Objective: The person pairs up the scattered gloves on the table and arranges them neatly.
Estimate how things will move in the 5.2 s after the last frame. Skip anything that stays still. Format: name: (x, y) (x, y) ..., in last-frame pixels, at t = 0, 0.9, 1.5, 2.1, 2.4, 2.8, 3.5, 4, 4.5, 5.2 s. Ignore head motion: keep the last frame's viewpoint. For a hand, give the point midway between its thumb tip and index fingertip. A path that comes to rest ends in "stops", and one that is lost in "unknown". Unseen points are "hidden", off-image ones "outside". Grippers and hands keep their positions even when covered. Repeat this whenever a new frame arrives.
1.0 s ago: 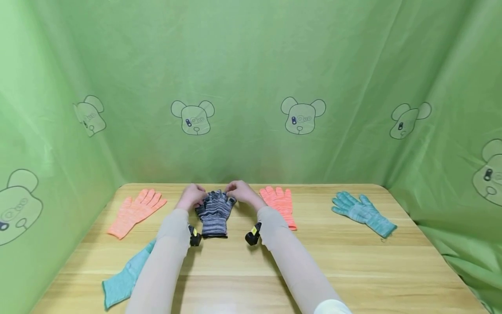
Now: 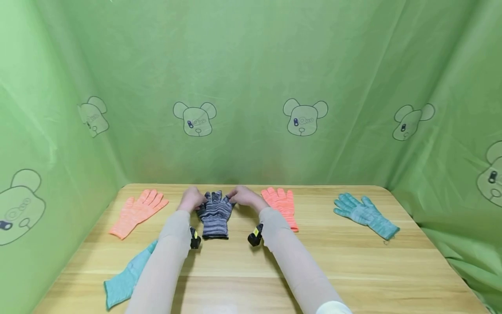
left hand: (216, 200) (217, 196) (226, 196) (226, 199) (223, 198) (223, 199) (219, 195) (219, 195) (213, 194) (202, 192)
right hand: (241, 198) (241, 197) (244, 200) (244, 202) (244, 202) (244, 202) (244, 199) (249, 196) (257, 196) (272, 198)

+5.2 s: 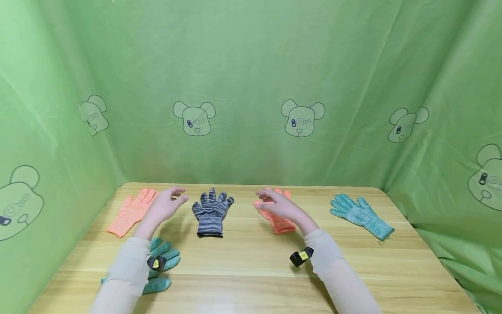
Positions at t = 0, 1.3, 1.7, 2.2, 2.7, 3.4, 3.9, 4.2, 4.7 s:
orange knit glove: (133, 211) (133, 211) (133, 211) (133, 211) (133, 211) (141, 208) stops
orange knit glove: (275, 217) (275, 217) (275, 217) (275, 217) (280, 205) stops
left hand: (200, 191) (169, 195) (161, 197) (152, 208) (185, 270) stops
right hand: (269, 198) (291, 197) (295, 201) (297, 209) (296, 211) (295, 211) (294, 211) stops

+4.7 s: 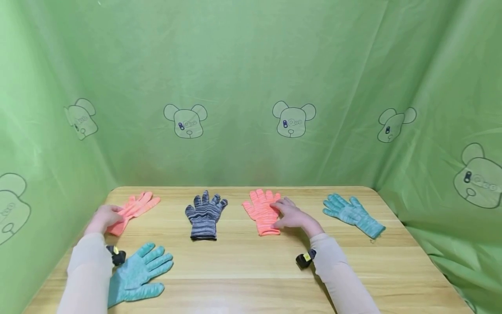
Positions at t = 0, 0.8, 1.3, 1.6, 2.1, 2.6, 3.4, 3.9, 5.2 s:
orange knit glove: (133, 210) (139, 202) (145, 198) (147, 195) (156, 192) (169, 190) (185, 190) (192, 189) (215, 190)

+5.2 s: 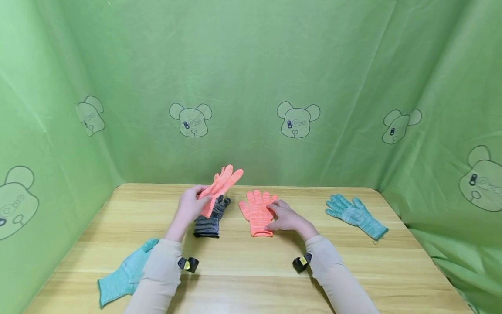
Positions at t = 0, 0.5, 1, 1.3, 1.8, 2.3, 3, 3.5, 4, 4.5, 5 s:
orange knit glove: (219, 188) (225, 187) (231, 186) (237, 186) (242, 189) (248, 189) (251, 193) (254, 194) (254, 195) (256, 196) (259, 199)
left hand: (224, 191) (231, 191) (238, 191) (242, 192) (248, 194) (253, 195) (255, 197) (258, 198) (260, 198) (262, 198) (265, 200)
right hand: (278, 215) (278, 215) (278, 215) (278, 214) (277, 214) (276, 205) (275, 196) (273, 197) (274, 196) (275, 196) (277, 199)

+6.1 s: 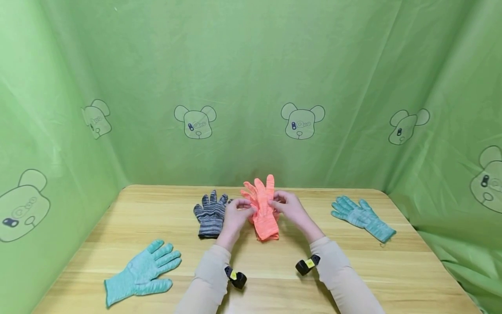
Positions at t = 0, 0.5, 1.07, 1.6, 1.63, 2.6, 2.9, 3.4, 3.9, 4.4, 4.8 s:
right hand: (281, 201) (282, 199) (285, 202) (286, 204) (286, 204) (286, 203) (286, 204) (286, 205) stops

